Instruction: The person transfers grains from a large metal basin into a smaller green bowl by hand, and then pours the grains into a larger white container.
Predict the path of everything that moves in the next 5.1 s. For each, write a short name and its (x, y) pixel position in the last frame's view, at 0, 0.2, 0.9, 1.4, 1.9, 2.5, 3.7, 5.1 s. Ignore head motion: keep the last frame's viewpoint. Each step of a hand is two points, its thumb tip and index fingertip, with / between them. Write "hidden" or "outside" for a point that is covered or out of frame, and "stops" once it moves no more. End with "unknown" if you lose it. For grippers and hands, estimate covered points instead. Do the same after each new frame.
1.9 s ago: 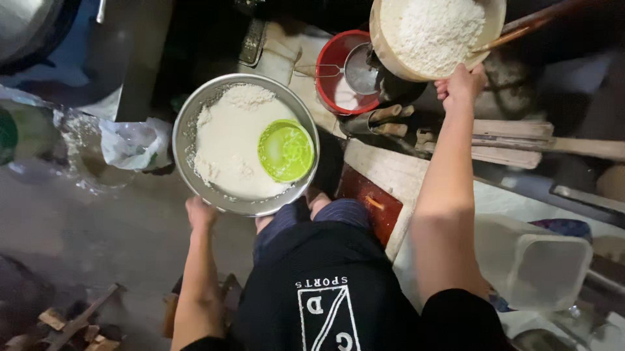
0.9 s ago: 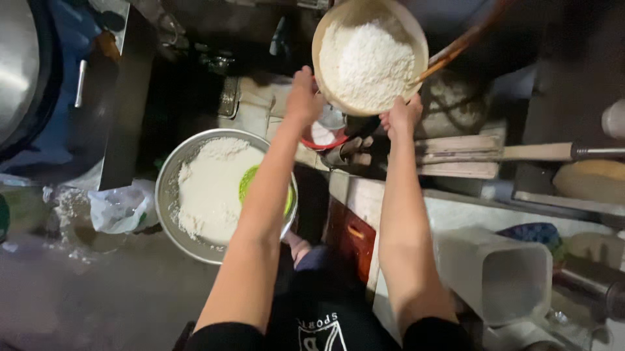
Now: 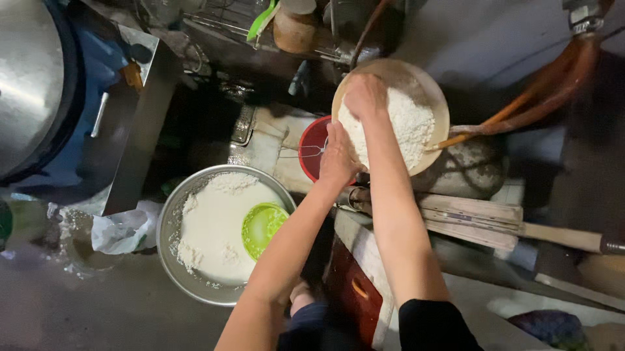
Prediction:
mound of white grains: (398, 125) (397, 124) (378, 128) (379, 126) (384, 126) (377, 128) (384, 132) (398, 122)
left hand: (366, 177)/(337, 127) (367, 177)/(337, 127) (368, 177)/(337, 127) (364, 173)/(339, 123) (351, 149)/(350, 134) (351, 153)/(352, 139) (367, 172)/(356, 142) (370, 174)/(355, 156)
right hand: (348, 89)/(349, 93) (350, 110)/(353, 110) (390, 88)/(374, 81) (410, 102)/(399, 95) (432, 139)/(427, 113) (408, 117)/(405, 101) (427, 127)/(415, 121) (344, 110)/(343, 115)

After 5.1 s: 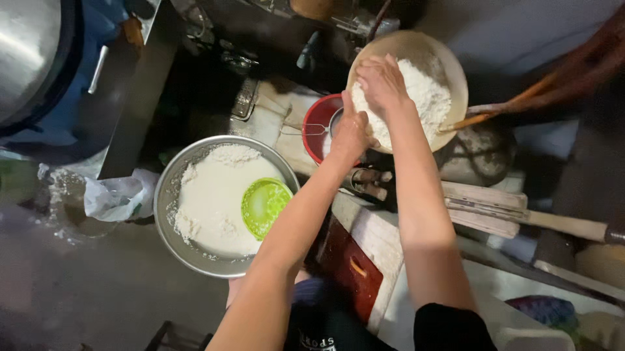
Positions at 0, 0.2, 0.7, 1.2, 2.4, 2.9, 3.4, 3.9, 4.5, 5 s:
mound of white grains: (413, 99) (414, 100) (402, 107) (394, 105) hidden (398, 111) (395, 111) (399, 112) (405, 117) (405, 117)
left hand: (379, 151)/(365, 132) (376, 153)/(373, 124) (363, 143)/(362, 129) (375, 155)/(365, 137) (370, 145)/(367, 135) (376, 151)/(367, 132) (375, 152)/(365, 134) (376, 148)/(365, 130) (378, 149)/(363, 133) (371, 138)/(366, 134)
right hand: (359, 82)/(357, 87) (351, 100)/(360, 102) (457, 80)/(451, 69) (440, 85)/(421, 65) unknown

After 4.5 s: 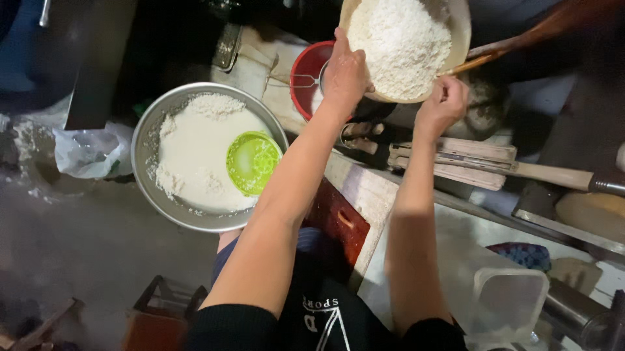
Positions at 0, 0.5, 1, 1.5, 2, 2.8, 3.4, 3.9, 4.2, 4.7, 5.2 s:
left hand: (372, 92)/(358, 73) (365, 79)/(361, 73) (382, 86)/(360, 57) (381, 84)/(359, 62) (382, 81)/(360, 63) (381, 84)/(360, 67) (380, 87)/(367, 58) (378, 83)/(364, 65) (377, 87)/(364, 63) (381, 85)/(362, 56) (382, 85)/(363, 55)
right hand: (442, 90)/(441, 79) (408, 105)/(429, 97) (403, 104)/(429, 90) (403, 104)/(435, 92) (405, 105)/(430, 93) (405, 104)/(425, 93) (405, 104)/(427, 88) (405, 103)/(427, 92) (406, 104)/(426, 89) (407, 104)/(429, 87) (406, 104)/(433, 88)

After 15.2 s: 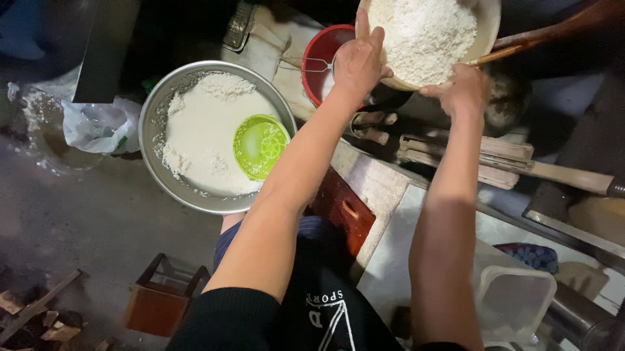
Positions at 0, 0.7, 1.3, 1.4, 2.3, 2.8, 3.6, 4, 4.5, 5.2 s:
left hand: (394, 75)/(378, 36) (394, 76)/(371, 39) (395, 74)/(366, 17) (396, 75)/(364, 19) (206, 242)/(180, 240) (255, 169)/(240, 159) (253, 190)/(239, 181) (254, 191)/(241, 182) (252, 193)/(239, 184) (252, 197)/(239, 187)
right hand: (416, 93)/(446, 87) (418, 93)/(458, 82) (419, 95)/(466, 76) (419, 95)/(465, 76) (419, 87)/(458, 72) (423, 93)/(458, 74) (423, 94)/(459, 75) (425, 93)/(460, 76) (424, 92)/(461, 77) (421, 90)/(474, 73)

